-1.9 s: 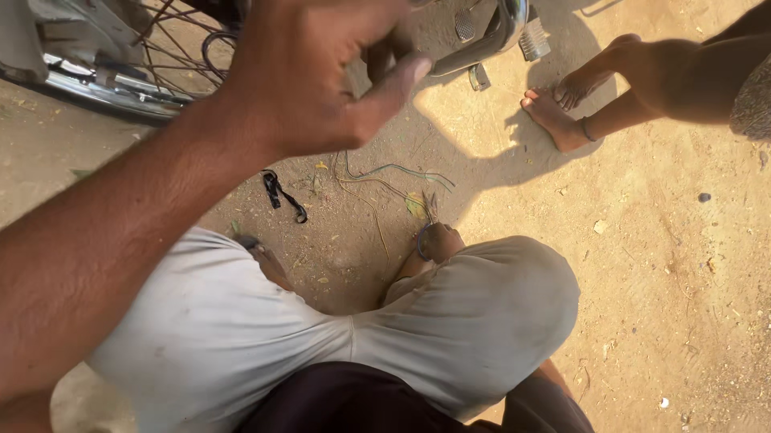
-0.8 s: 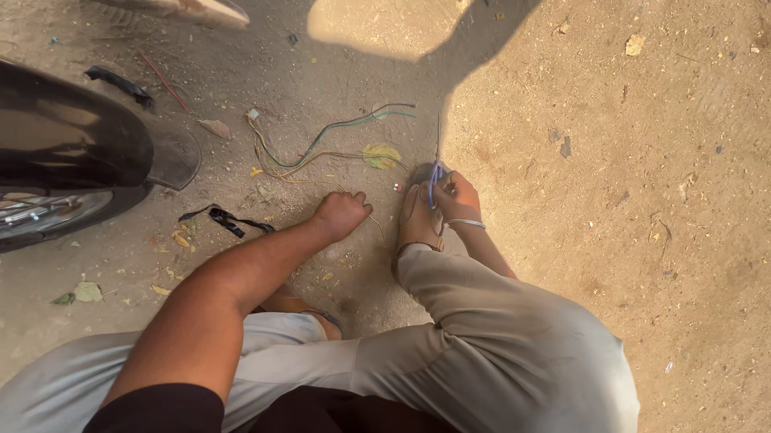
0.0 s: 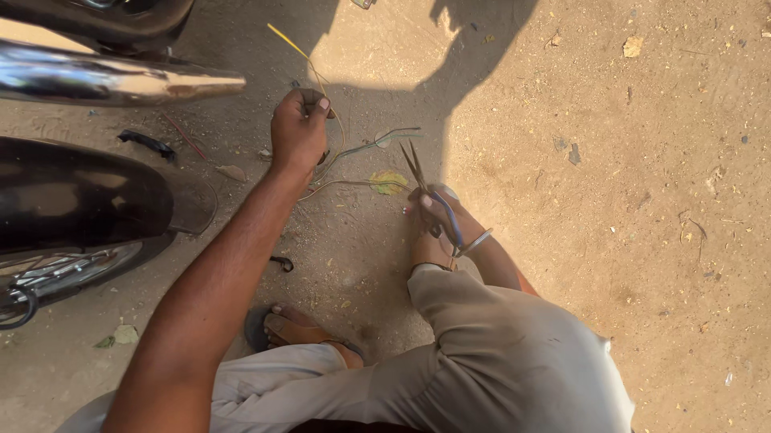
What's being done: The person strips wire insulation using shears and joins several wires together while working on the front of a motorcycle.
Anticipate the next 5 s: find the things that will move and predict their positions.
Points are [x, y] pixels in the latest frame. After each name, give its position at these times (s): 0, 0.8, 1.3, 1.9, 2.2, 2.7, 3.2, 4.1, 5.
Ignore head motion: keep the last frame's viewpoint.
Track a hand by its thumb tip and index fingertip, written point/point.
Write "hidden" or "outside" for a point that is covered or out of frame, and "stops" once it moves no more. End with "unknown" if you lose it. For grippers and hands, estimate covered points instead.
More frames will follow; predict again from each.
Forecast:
blue-handled shears: [431, 202] [341, 199] [333, 205] [388, 199] [394, 207] [410, 209] [395, 210] stops
yellow wire piece: [320, 87] [281, 233] [263, 253] [242, 223] [314, 156] [349, 155] [367, 182] [369, 188] [363, 186]
black electrical tape roll: [323, 156] [277, 275] [242, 305] [240, 275] [308, 213] [344, 204] [359, 225] hidden [358, 232]
left hand: [325, 103]/[326, 105] [274, 234]/[278, 234] [250, 258]/[252, 259] [242, 226]/[240, 223] [310, 161]/[307, 158] [345, 158]/[343, 155] [360, 187]/[369, 183] [362, 191]/[366, 198] [367, 189]/[365, 193]
right hand: [426, 198]/[414, 200] [356, 185]/[318, 210] [346, 191]/[312, 225] [379, 218]/[370, 200] [376, 222]/[371, 205] [389, 210]/[385, 209] [378, 213]/[382, 214] [379, 230]/[379, 214] [388, 217]/[378, 234]

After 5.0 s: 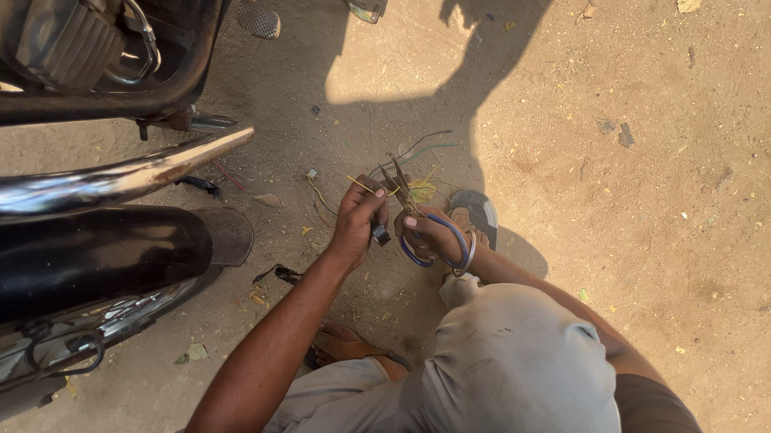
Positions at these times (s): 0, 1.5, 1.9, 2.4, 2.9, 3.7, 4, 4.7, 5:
blue-handled shears: [412, 214] [364, 276] stops
yellow wire piece: [375, 191] hidden hidden hidden hidden hidden hidden hidden outside
left hand: [383, 192]/[382, 196] [209, 375]/[190, 362] outside outside outside outside outside outside outside
right hand: [407, 217]/[401, 235] outside unknown

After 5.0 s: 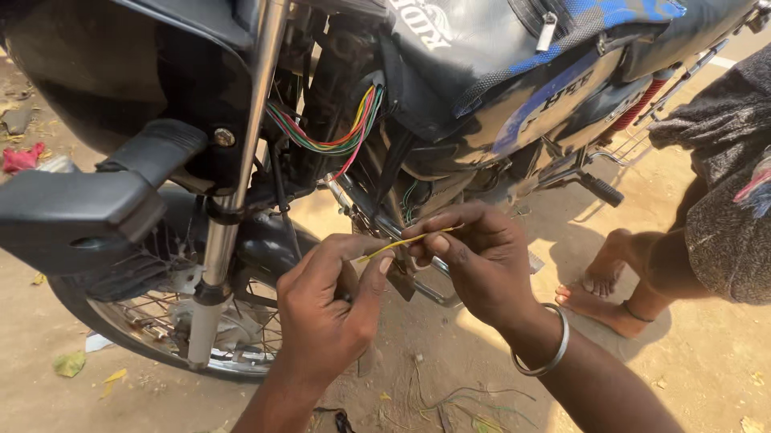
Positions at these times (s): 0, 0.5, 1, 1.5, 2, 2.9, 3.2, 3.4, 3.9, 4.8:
yellow wire piece: [406, 242] [425, 355] hidden hidden hidden hidden hidden [458, 364] [428, 223] [314, 140]
left hand: [385, 258]/[380, 245] [403, 357]/[409, 349] outside outside outside outside outside [438, 357]/[436, 350] [339, 221]/[335, 214] [308, 162]/[304, 157]
right hand: [437, 240]/[434, 226] [427, 349]/[421, 341] [540, 271]/[533, 287] [573, 272]/[567, 278] [520, 342]/[522, 349] [488, 432]/outside [460, 367]/[463, 370] [441, 336]/[435, 329] [459, 222]/[475, 210] [313, 146]/[306, 125]

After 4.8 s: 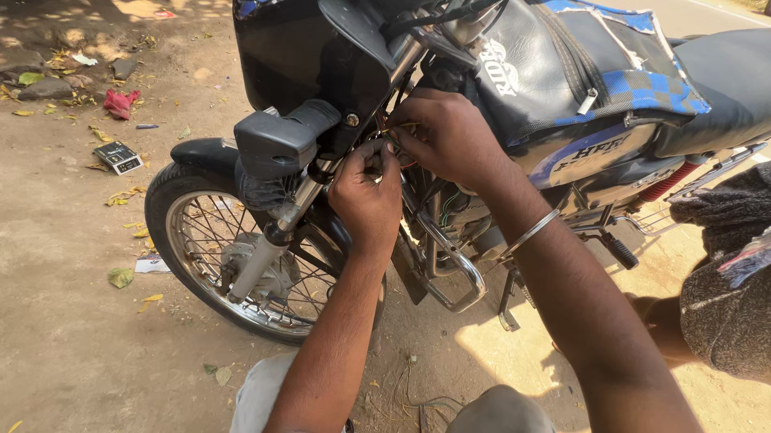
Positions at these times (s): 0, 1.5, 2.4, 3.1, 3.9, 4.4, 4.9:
right hand: [398, 138]/[398, 123] [420, 144]/[400, 138] [411, 143]/[398, 140] [408, 142]/[394, 138] stops

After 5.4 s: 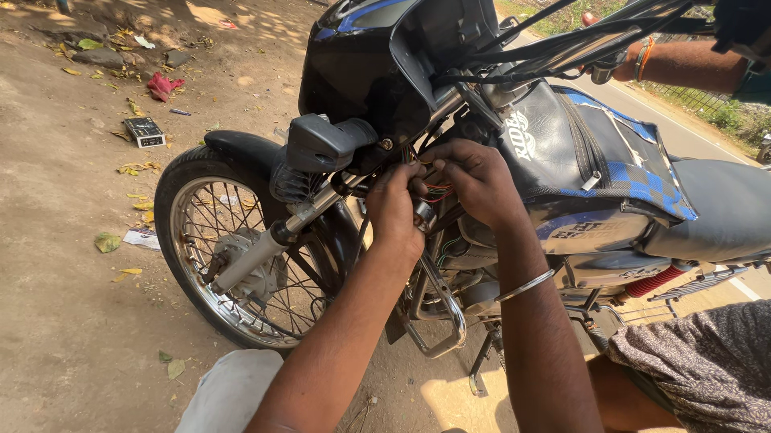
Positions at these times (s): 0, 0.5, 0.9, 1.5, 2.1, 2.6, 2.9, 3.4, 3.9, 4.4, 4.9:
yellow wire piece: [425, 166] [423, 164] [419, 164] [426, 164] [425, 163] [425, 167] [424, 167] [426, 162] [428, 170] [424, 181] [423, 195]
black electrical tape roll: [424, 215] [415, 221] [409, 226] hidden hidden hidden hidden hidden hidden hidden [404, 238]
left hand: [417, 164]/[419, 165] [415, 170]/[411, 166] [417, 174]/[420, 175] [415, 158]/[421, 171] [415, 169]/[413, 164] [422, 176]/[417, 175] [414, 165]/[421, 174] [419, 173]/[412, 164] [421, 169]/[423, 170] [419, 167]/[426, 176] [406, 171]/[424, 184]
right hand: [439, 164]/[427, 158] [438, 164]/[427, 158] [438, 165]/[426, 159] [440, 163]/[428, 158] [437, 162]/[429, 157] [438, 164]/[428, 160] [439, 165]/[428, 159] [440, 160]/[430, 157] [436, 166]/[426, 161] [432, 191]/[442, 185] [408, 233]/[424, 217]

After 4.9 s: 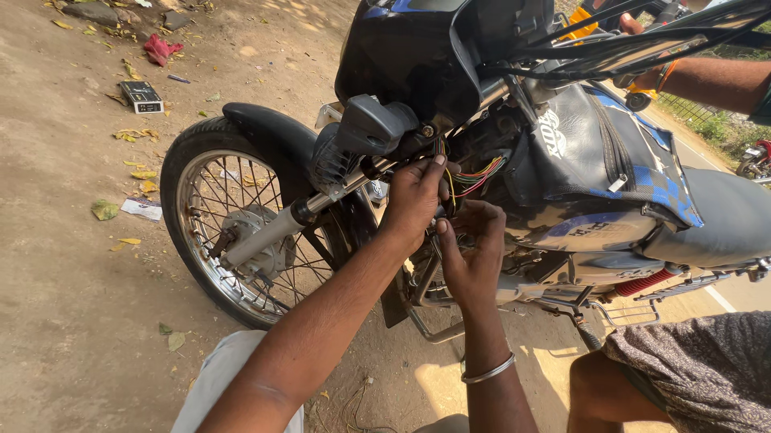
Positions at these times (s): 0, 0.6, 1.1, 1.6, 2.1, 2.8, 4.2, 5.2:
yellow wire piece: [451, 184] [452, 180] [452, 180] [452, 180] [452, 180] [452, 180] [464, 176] [449, 174]
black electrical tape roll: [436, 226] [406, 282] [404, 280] [406, 276] [409, 278] [408, 279] hidden hidden
left hand: [442, 160]/[458, 174] [400, 279]/[411, 261] [392, 287]/[395, 268] [394, 290]/[397, 252] [396, 291]/[398, 253] [396, 288]/[389, 260] [461, 173]/[457, 170] [437, 171]/[438, 171]
right hand: [443, 222]/[460, 207] [399, 301]/[410, 281] [398, 299]/[403, 286] [402, 297]/[405, 285] [404, 294]/[407, 283] [405, 292]/[411, 285] [465, 156]/[461, 160] [449, 166]/[448, 167]

